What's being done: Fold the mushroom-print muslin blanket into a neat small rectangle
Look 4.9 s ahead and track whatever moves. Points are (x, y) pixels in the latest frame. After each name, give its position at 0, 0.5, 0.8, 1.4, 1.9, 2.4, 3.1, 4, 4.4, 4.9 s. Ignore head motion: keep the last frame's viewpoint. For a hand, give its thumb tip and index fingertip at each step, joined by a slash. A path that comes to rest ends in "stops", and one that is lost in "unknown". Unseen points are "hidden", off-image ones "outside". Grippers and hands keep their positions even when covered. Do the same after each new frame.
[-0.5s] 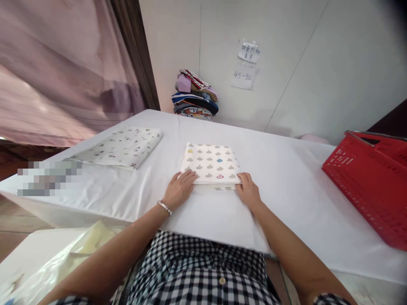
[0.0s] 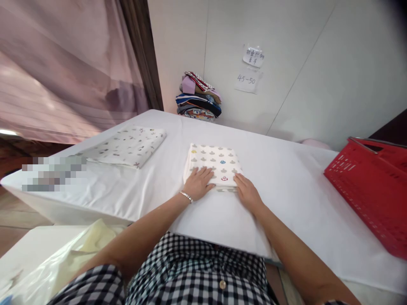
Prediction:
left hand: (215, 184)/(216, 174) (229, 185)/(230, 187) (232, 184)/(234, 183) (235, 182)/(236, 183) (234, 188)/(235, 189) (234, 187)/(235, 189) (234, 188)/(236, 190) (237, 187)/(236, 188) (236, 188)/(236, 189) (235, 189)/(235, 191)
right hand: (239, 187)/(232, 177) (247, 188)/(242, 176) (246, 188)/(242, 176) (244, 186)/(242, 175) (243, 185)/(239, 176) (243, 186)/(240, 176) (243, 186)/(239, 176) (244, 185)/(241, 176) (238, 166)/(240, 162) (230, 151)/(232, 152)

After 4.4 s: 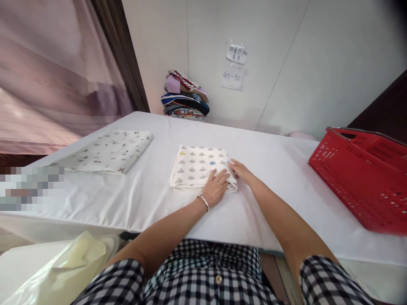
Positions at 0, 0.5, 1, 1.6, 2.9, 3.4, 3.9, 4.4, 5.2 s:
left hand: (226, 185)/(227, 186) (225, 186)/(225, 188) (224, 187)/(226, 190) (226, 189)/(228, 192) (228, 190)/(229, 190) (228, 192)/(229, 191) (205, 190)/(208, 188) (205, 187)/(208, 189) (205, 188)/(205, 190)
right hand: (227, 163)/(230, 159) (219, 149)/(221, 150) (220, 145)/(224, 152) (221, 144)/(223, 151) (235, 191)/(233, 182) stops

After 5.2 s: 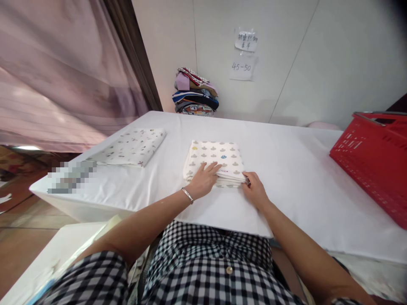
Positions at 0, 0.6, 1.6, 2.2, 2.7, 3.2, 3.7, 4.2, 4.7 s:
left hand: (215, 179)/(215, 181) (217, 188)/(219, 188) (218, 188)/(220, 190) (199, 182)/(199, 183) (190, 171)/(186, 177) (193, 165)/(188, 169) (192, 155)/(188, 159) (193, 153)/(189, 147) (199, 159)/(198, 153)
right hand: (245, 184)/(241, 173) (247, 184)/(242, 174) (221, 179)/(215, 175) (221, 188)/(213, 179) (214, 194)/(206, 183) (201, 199)/(192, 186) (187, 203)/(179, 188) (185, 203)/(179, 189) (213, 179)/(209, 170)

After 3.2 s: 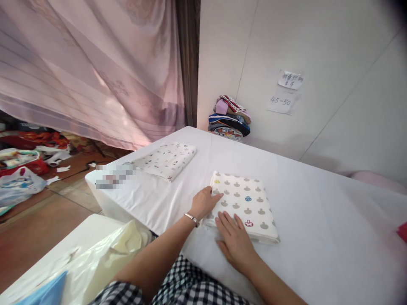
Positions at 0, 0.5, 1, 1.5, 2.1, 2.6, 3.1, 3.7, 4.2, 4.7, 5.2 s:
white mushroom-print muslin blanket: (240, 203) (239, 203) (239, 203) (237, 200) (234, 202) (233, 203) (234, 202) (240, 206) (248, 172) (242, 191) (239, 193)
left hand: (219, 194)/(213, 197) (219, 181)/(213, 184) (220, 181)/(218, 172) (226, 189)/(225, 181) (226, 190)/(224, 180) (229, 186)/(225, 175) (218, 179)/(211, 173) (218, 179)/(223, 177) (214, 179)/(220, 172) (211, 203)/(222, 197) (218, 202)/(225, 202)
right hand: (220, 239)/(214, 219) (205, 238)/(201, 217) (203, 238)/(200, 218) (241, 223)/(236, 209) (244, 191)/(247, 179) (238, 188)/(244, 179) unknown

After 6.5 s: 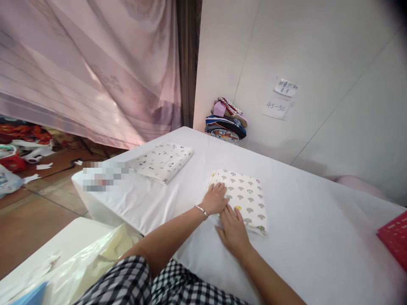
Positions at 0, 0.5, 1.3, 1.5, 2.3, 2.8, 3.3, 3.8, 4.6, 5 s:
white mushroom-print muslin blanket: (237, 199) (237, 200) (240, 200) (260, 202) (259, 203) (260, 203) stops
left hand: (228, 200)/(229, 191) (228, 185)/(225, 176) (219, 191)/(215, 180) (230, 216)/(223, 201) (235, 215)/(238, 208) (239, 214)/(243, 211) (236, 213)/(239, 210) (239, 214)/(240, 210) (239, 208)/(240, 211) (240, 209)/(239, 212)
right hand: (220, 226)/(219, 208) (220, 226)/(217, 209) (270, 212)/(273, 203) (291, 197)/(296, 191) (287, 229)/(283, 222) (287, 239)/(282, 230) (290, 241)/(289, 229) (291, 240)/(289, 229) (288, 238)/(287, 229) (291, 235)/(287, 229)

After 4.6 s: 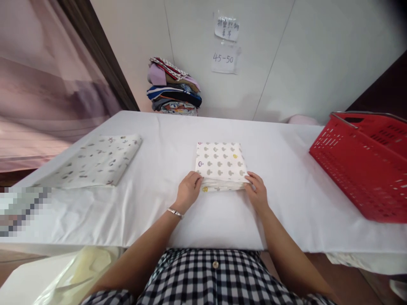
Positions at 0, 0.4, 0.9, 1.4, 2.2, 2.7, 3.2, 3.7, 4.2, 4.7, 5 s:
left hand: (200, 179)/(202, 181) (201, 179)/(202, 182) (202, 183)/(201, 179) (202, 185)/(203, 179) (200, 180)/(201, 180) (200, 180)/(201, 180) (199, 181)/(200, 182) (199, 182)/(200, 181) (200, 183)/(201, 180) (214, 186)/(215, 178) (233, 184)/(234, 177)
right hand: (247, 184)/(245, 177) (248, 181)/(245, 178) (250, 184)/(247, 179) (249, 187)/(245, 177) (247, 186)/(245, 177) (228, 187)/(227, 177) (250, 183)/(246, 175) (248, 188)/(246, 177) (248, 186)/(245, 177) (246, 182)/(244, 178) (247, 182)/(244, 178)

